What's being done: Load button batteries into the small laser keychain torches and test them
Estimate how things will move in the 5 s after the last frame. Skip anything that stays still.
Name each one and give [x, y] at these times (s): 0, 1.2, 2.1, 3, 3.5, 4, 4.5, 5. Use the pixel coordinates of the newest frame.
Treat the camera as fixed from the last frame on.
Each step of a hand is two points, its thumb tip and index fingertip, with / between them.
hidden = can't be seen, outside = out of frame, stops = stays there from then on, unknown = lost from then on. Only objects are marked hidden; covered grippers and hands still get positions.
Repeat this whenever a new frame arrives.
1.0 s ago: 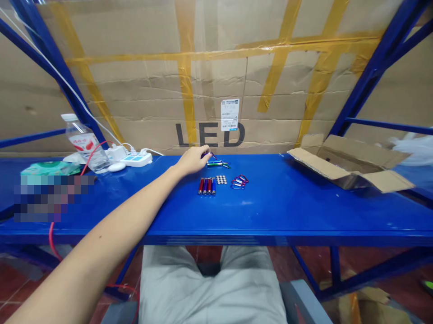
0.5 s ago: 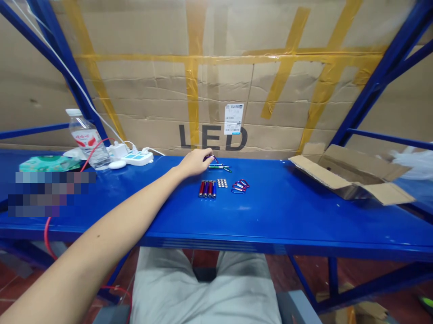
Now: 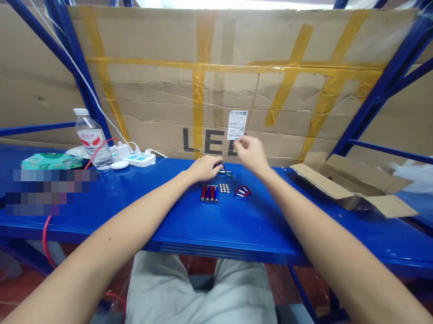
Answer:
left hand: [223, 167]/[221, 169] [223, 173]/[223, 173] [218, 174]/[220, 173] [216, 177]/[219, 178] [216, 176]/[217, 177] [220, 177]/[219, 179] [222, 179]/[221, 181] [222, 181]/[220, 182]
right hand: [233, 143]/[231, 147] [231, 169]/[229, 174] [236, 174]/[223, 170] [231, 176]/[225, 178] [224, 180]/[223, 180] [226, 176]/[223, 178] [225, 179]/[224, 181] [225, 180]/[224, 182]

